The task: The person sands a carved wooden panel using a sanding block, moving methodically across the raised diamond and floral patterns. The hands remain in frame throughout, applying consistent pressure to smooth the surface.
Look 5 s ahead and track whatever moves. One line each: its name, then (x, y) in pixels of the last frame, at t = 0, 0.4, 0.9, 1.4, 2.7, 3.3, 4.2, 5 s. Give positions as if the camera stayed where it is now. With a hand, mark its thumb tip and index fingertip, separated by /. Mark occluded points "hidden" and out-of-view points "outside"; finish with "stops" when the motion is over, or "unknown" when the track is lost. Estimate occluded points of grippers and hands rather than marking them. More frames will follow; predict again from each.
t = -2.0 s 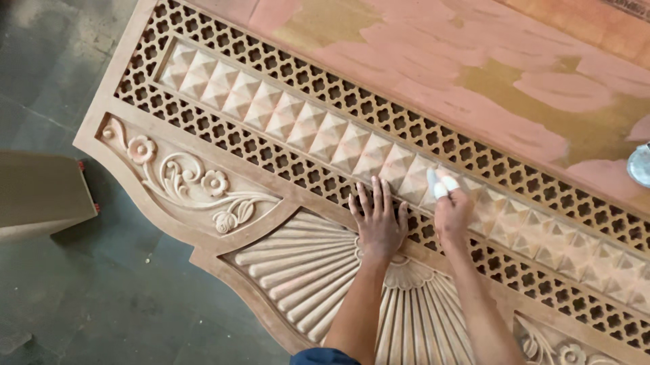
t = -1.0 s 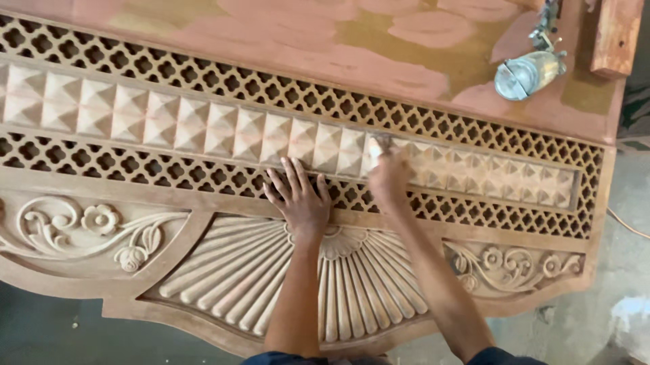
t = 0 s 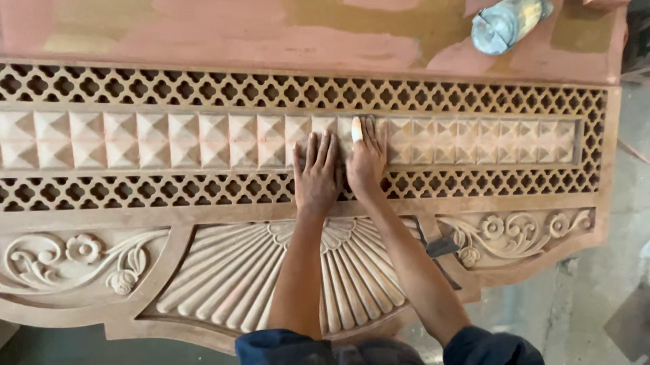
small folded grey sandpaper: (366, 123) (361, 140) (362, 126) (361, 173) (364, 147) (363, 130) (356, 152) (355, 123)
right hand: (358, 158)/(359, 132) (356, 157)/(354, 128) (356, 158)/(358, 134) (368, 186)/(363, 184) (370, 159)/(362, 163) (371, 150)/(363, 153) (368, 150)/(353, 152) (367, 142)/(367, 146)

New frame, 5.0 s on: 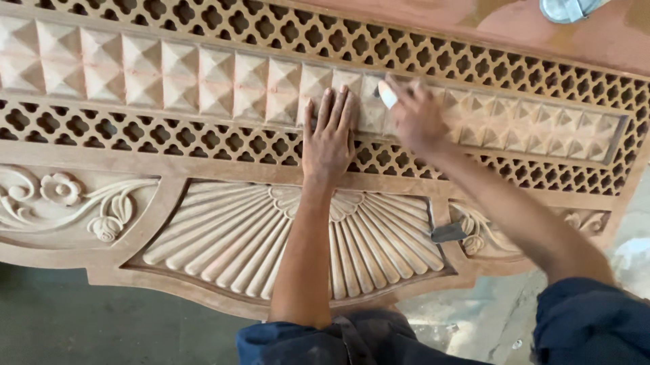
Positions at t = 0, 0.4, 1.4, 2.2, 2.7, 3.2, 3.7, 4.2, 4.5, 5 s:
small folded grey sandpaper: (391, 82) (426, 75) (426, 91) (430, 77) (433, 85) (422, 128) (426, 102) (418, 107) (424, 108) (434, 87)
left hand: (356, 131)/(352, 91) (356, 127)/(354, 91) (354, 127)/(356, 89) (398, 142)/(396, 108) (384, 137)/(387, 105) (374, 131)/(368, 104) stops
right hand: (401, 108)/(399, 113) (426, 104)/(425, 80) (413, 118)/(417, 90) (405, 115)/(420, 83) (445, 113)/(438, 89) (435, 133)/(420, 128) (429, 126)/(422, 128) (444, 108)/(449, 125) (428, 119)/(426, 119) (446, 109)/(431, 112)

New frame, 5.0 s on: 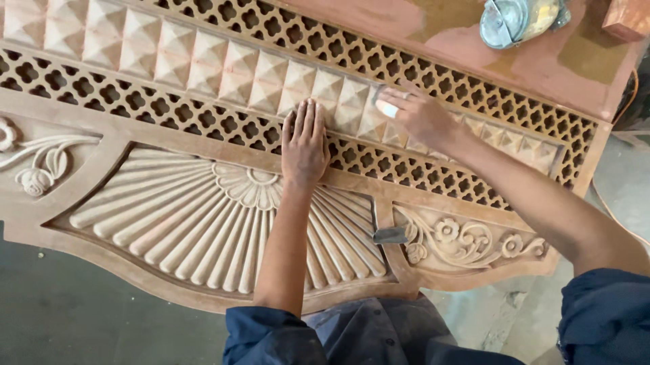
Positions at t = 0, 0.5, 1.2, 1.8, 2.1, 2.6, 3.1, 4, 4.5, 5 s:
small folded grey sandpaper: (379, 94) (391, 106) (389, 130) (375, 134) (379, 115) (377, 120) (395, 88) (382, 124) (416, 107) (416, 107)
left hand: (321, 133)/(317, 103) (320, 134)/(315, 104) (317, 134)/(314, 103) (322, 132)/(315, 105) (320, 132)/(314, 104) (321, 131)/(315, 102) (319, 129)/(312, 102) (325, 125)/(316, 99) (391, 135)/(400, 105) (387, 132)/(399, 106)
right hand: (390, 116)/(376, 118) (400, 136)/(406, 130) (399, 124)/(396, 127) (401, 129)/(389, 133) (389, 126)/(387, 127) (396, 134)/(388, 139) (391, 111)/(385, 105) (392, 135)/(390, 119) (407, 136)/(415, 108) (404, 133)/(412, 109)

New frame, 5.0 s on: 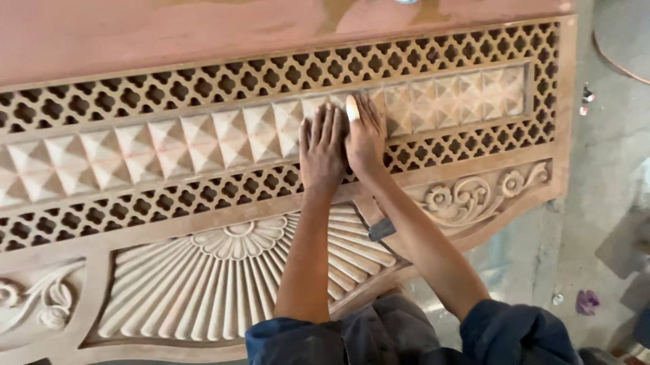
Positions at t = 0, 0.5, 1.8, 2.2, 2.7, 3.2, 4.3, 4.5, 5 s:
small folded grey sandpaper: (357, 100) (362, 111) (360, 111) (361, 97) (367, 142) (366, 145) (364, 134) (381, 128) (386, 109)
right hand: (357, 130)/(354, 104) (360, 126)/(354, 102) (367, 126)/(363, 132) (362, 114)/(367, 111) (364, 166)/(360, 145) (382, 163)/(381, 143) (373, 167)/(369, 148) (382, 157)/(380, 136) (384, 131)/(383, 100)

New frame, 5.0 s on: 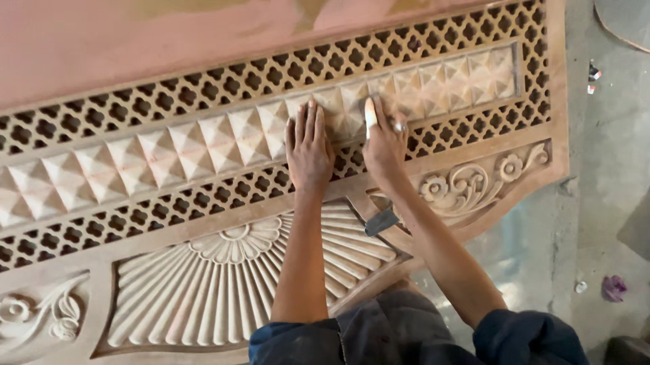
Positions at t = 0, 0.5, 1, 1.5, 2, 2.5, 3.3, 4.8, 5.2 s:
small folded grey sandpaper: (373, 102) (366, 86) (368, 95) (373, 106) (380, 126) (377, 131) (394, 103) (396, 97) (394, 81)
left hand: (324, 136)/(317, 106) (322, 137)/(316, 106) (326, 135)/(316, 104) (327, 138)/(317, 105) (339, 137)/(321, 109) (347, 140)/(327, 118) (348, 134)/(328, 117) stops
right hand: (374, 125)/(369, 94) (373, 121)/(371, 92) (371, 120)/(368, 98) (376, 130)/(372, 117) (381, 136)/(369, 114) (383, 150)/(370, 140) (396, 125)/(388, 98) (396, 118)/(392, 89) (399, 102)/(397, 96)

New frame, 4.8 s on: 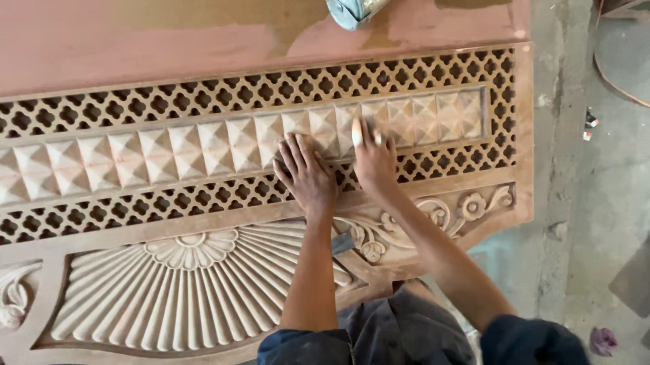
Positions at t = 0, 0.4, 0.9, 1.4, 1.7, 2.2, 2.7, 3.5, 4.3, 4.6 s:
small folded grey sandpaper: (364, 125) (365, 109) (369, 144) (346, 133) (332, 140) (322, 134) (336, 120) (374, 121) (352, 150) (351, 152)
left hand: (317, 154)/(298, 136) (314, 157)/(295, 138) (315, 157)/(295, 139) (313, 157)/(294, 138) (312, 159)/(294, 137) (313, 160)/(295, 137) (321, 162)/(298, 137) (311, 163)/(295, 142) (324, 161)/(301, 157) (326, 163)/(302, 158)
right hand: (364, 145)/(360, 117) (368, 129)/(368, 123) (382, 167)/(374, 152) (356, 152)/(342, 131) (349, 154)/(333, 140) (341, 154)/(334, 151) (341, 142)/(329, 119) (391, 132)/(375, 123) (364, 145)/(369, 146) (360, 147)/(363, 150)

